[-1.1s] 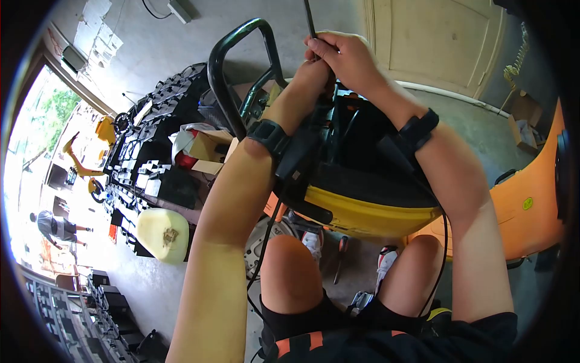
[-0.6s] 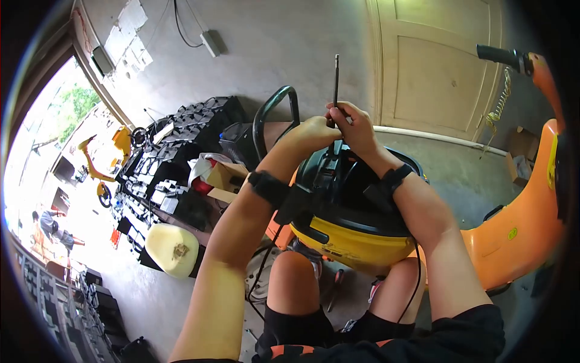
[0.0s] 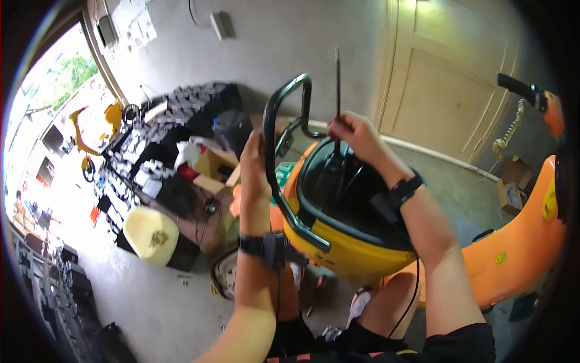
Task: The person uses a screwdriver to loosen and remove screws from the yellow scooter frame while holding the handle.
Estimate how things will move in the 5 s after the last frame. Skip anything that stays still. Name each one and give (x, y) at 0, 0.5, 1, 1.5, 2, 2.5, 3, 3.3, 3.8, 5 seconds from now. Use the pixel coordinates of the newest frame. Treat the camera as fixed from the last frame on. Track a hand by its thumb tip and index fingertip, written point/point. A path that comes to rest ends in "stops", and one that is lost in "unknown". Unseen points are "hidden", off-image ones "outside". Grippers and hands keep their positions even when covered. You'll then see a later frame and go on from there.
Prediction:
long black screwdriver: (338, 102) (337, 109) (337, 114) (337, 111) (343, 110) (343, 120) (344, 107) (341, 122) (328, 138) (326, 135)
left hand: (251, 137)/(266, 132) (260, 145)/(268, 142) (273, 147)/(286, 142) (272, 145)/(287, 139) (269, 151)/(276, 149) (262, 152)/(278, 158) (267, 152)/(277, 154) (260, 152)/(280, 153) (267, 153)/(275, 157) (268, 154)/(274, 155)
right hand: (332, 123)/(331, 126) (332, 128)/(330, 128) (332, 127)/(331, 127) (331, 127)/(330, 127) (332, 125)/(333, 129) (342, 110)/(333, 103) (333, 127)/(331, 126) (331, 135)/(326, 131) (323, 164)/(316, 162) (321, 162)/(312, 162)

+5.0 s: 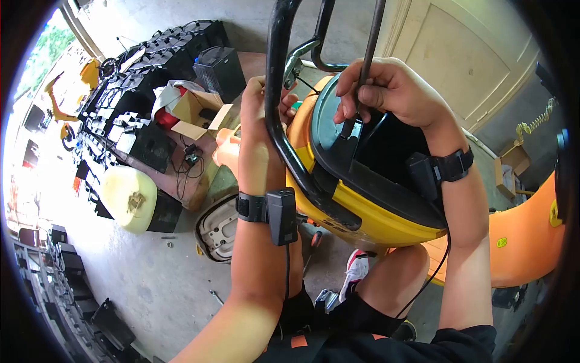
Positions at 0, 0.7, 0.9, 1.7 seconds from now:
long black screwdriver: (368, 58) (380, 60) stops
right hand: (357, 98)/(340, 96) (364, 102)/(353, 107) (362, 99)/(350, 101) (362, 103)/(348, 101)

